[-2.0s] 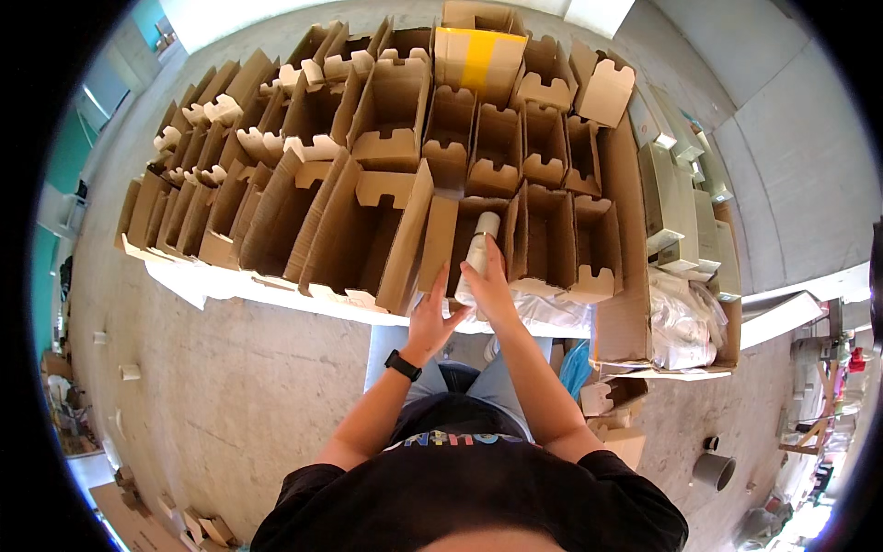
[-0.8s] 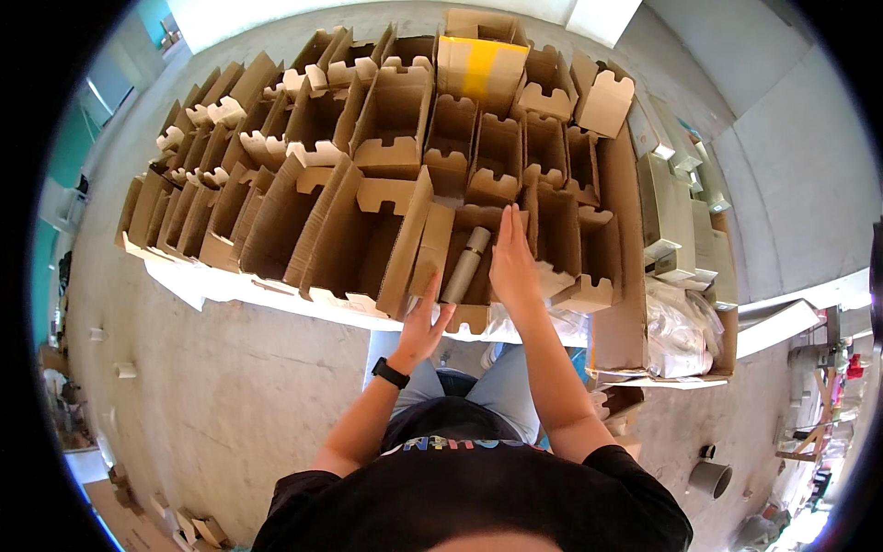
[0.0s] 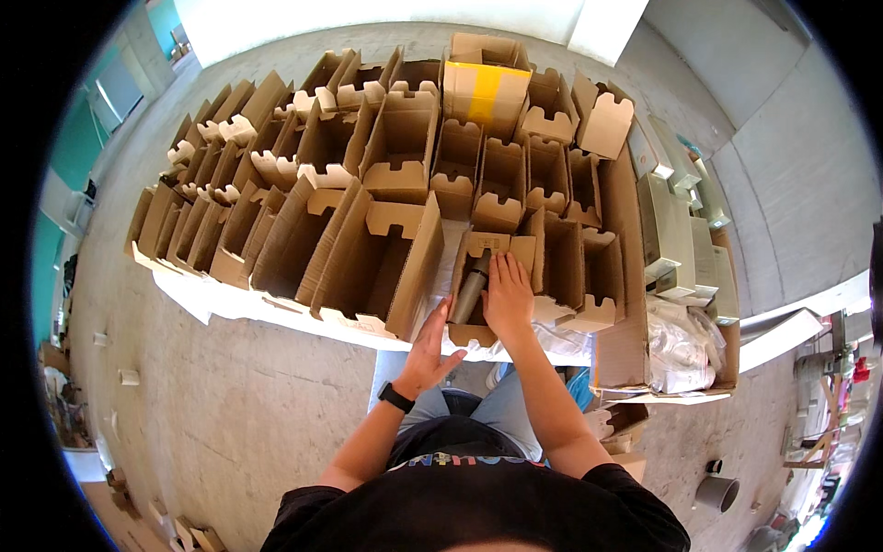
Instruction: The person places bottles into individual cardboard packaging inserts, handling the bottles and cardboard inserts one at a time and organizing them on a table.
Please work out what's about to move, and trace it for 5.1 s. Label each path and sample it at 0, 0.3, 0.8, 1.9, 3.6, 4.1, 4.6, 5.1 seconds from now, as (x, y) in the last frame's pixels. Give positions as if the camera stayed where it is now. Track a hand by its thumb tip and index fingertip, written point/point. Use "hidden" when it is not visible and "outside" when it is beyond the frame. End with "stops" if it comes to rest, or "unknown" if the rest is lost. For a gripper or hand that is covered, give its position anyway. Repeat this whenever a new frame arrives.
small brown cardboard box: (490, 286) (489, 284) (487, 280) (477, 280) (380, 359) (428, 329) (418, 275) (419, 254)
small brown cardboard box: (603, 117) (603, 117) (603, 117) (605, 117) (492, 262) (481, 266) (490, 269) (490, 269)
small brown cardboard box: hidden hidden hidden hidden (592, 137) (592, 137) (595, 138) (573, 143)
left hand: (466, 352)/(443, 303) (471, 340)/(457, 297) (459, 316)/(443, 289) (487, 339)/(476, 314) (374, 446)/(314, 406) (417, 404)/(367, 365) (408, 359)/(349, 313) (412, 320)/(362, 281)
right hand: (490, 289)/(496, 259) (487, 290)/(494, 260) (502, 315)/(526, 287) (615, 130)/(621, 96) (498, 316)/(497, 314) (475, 349)/(474, 321) (608, 125)/(608, 131) (579, 148)/(586, 156)

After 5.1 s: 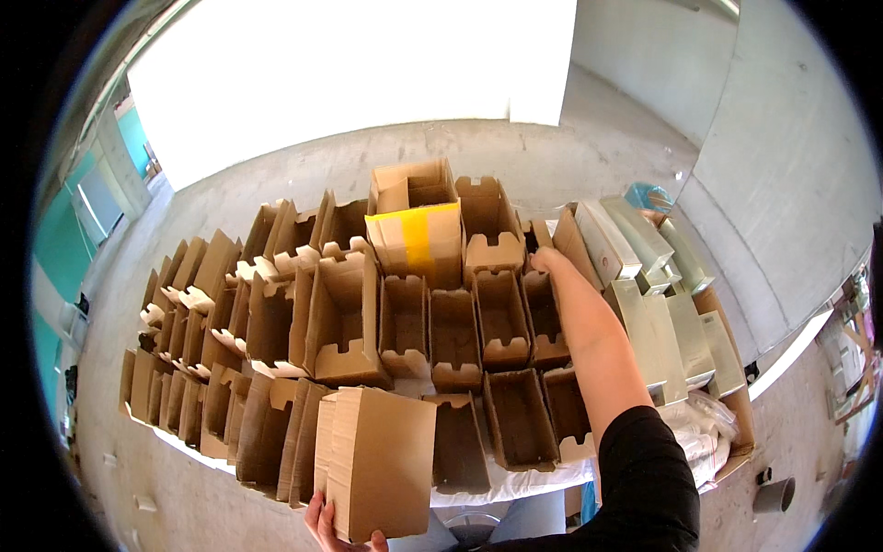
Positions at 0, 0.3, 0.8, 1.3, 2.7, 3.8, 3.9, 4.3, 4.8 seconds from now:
small brown cardboard box: (375, 462) (380, 460) (565, 241) (566, 189) (564, 299) hidden hidden hidden hidden
small brown cardboard box: (538, 241) (557, 217) (705, 238) (771, 381) (736, 429) (523, 303) stops
left hand: (383, 521)/(329, 491) (382, 532)/(322, 496) (522, 275)/(468, 229) (578, 204)/(557, 181) (460, 350)/(465, 326) (462, 491)/(444, 459) (462, 487)/(444, 456) (454, 479)/(428, 451) (457, 488)/(446, 463)
right hand: (544, 249)/(554, 253) (577, 215)/(580, 205) (747, 293)/(752, 271) (779, 439)/(797, 415) (749, 474)/(763, 453) (547, 342)/(571, 305) (545, 372)/(565, 339) (490, 490)/(486, 471) (476, 493)/(475, 480)

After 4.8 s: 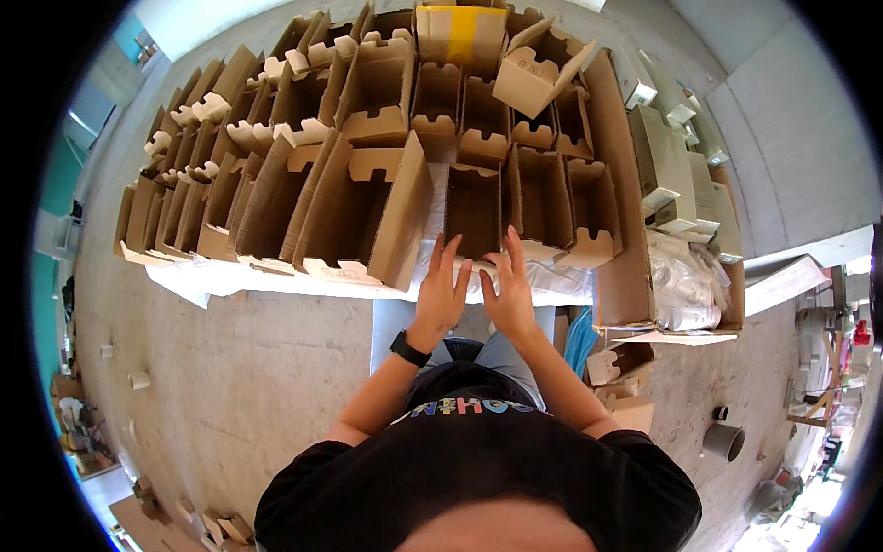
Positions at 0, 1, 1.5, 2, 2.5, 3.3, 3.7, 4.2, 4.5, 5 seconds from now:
small brown cardboard box: (473, 214) (456, 229) (438, 227) (441, 225) (442, 227) (443, 227) (444, 226) (463, 229) (467, 229) (471, 230)
white bottle in plastic wrap: hidden hidden (682, 271) (682, 271) (690, 267) (684, 262) (710, 267) (566, 256) (462, 237) (472, 212)
left hand: (466, 262)/(457, 236) (462, 280)/(436, 239) (455, 275)/(431, 235) (456, 276)/(433, 235) (455, 275)/(432, 235) (456, 277)/(433, 237) (461, 278)/(435, 239) (467, 278)/(440, 238) (466, 283)/(441, 241) (472, 278)/(443, 237)
right hand: (483, 275)/(485, 257) (499, 278)/(503, 254) (706, 299)/(712, 294) (696, 278)/(703, 299) (737, 263)/(741, 266) (683, 242)/(696, 252) (715, 255)/(727, 254) (595, 251)/(571, 214) (463, 223)/(463, 202) (460, 226)/(468, 194)

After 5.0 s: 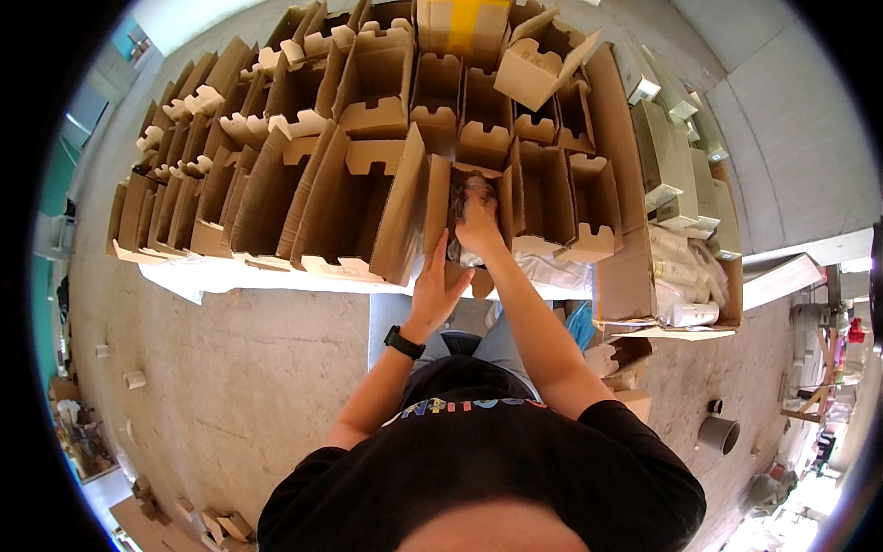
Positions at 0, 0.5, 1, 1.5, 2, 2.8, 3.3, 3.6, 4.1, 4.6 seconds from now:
small brown cardboard box: (469, 224) (468, 222) (471, 221) (488, 216) (487, 213) (483, 214) (479, 215) (478, 213) (474, 214) (472, 228)
left hand: (472, 274)/(442, 232) (471, 270)/(443, 228) (471, 271)/(443, 228) (472, 275)/(443, 228) (465, 274)/(459, 225) (466, 264)/(455, 235) (465, 251)/(454, 225) (462, 252)/(452, 223) (441, 256)/(436, 235) (420, 280)/(418, 263)
right hand: (458, 220)/(466, 188) (452, 229)/(456, 197) (487, 210)/(492, 173) (478, 223)/(480, 194) (478, 224)/(479, 195) (518, 263)/(523, 244) (510, 270)/(512, 249) (486, 278)/(496, 252) (449, 268)/(476, 229) (461, 274)/(496, 233)

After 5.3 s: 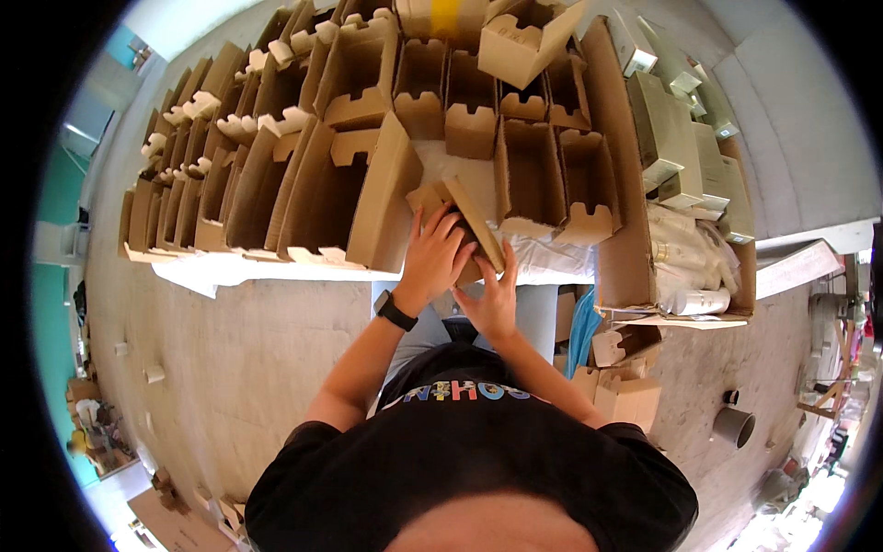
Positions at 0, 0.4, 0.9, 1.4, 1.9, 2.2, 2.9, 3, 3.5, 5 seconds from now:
small brown cardboard box: (457, 232) (455, 207) (700, 1) outside (576, 23) stops
small brown cardboard box: (530, 41) (530, 41) (530, 41) (530, 41) (530, 41) (536, 41) (531, 33) (517, 48) (465, 177) (453, 212)
left hand: (467, 245)/(461, 233) (476, 231)/(460, 222) (500, 265)/(496, 234) (475, 298)/(483, 274) (478, 303)/(484, 275) (480, 313)/(486, 285) (462, 343)/(467, 323) (462, 344)/(467, 325) (446, 323)/(438, 294) (454, 271)/(422, 232)
right hand: (459, 287)/(478, 254) (473, 284)/(491, 243) (688, 52)/(741, 59) outside (591, 1)/outside (487, 34)/(502, 5) (542, 8)/outside (538, 8)/outside (471, 197)/(457, 189) (470, 285)/(481, 251)

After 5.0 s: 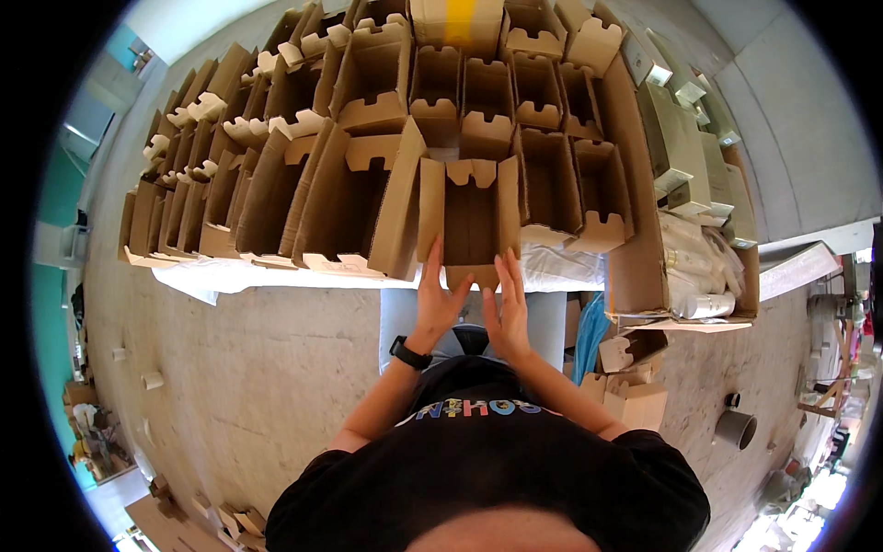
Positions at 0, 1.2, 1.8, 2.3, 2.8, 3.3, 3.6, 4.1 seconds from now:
small brown cardboard box: (469, 218) (448, 207) stops
white cylindrical bottle: (709, 305) (705, 305) (714, 269) (699, 266) stops
right hand: (488, 291)/(499, 257) (721, 309)/(723, 297) (699, 279)/(717, 259) (702, 272)/(710, 257) (702, 281)/(706, 267) (685, 285)/(696, 258) (697, 291)/(707, 268) (710, 292)/(721, 270)

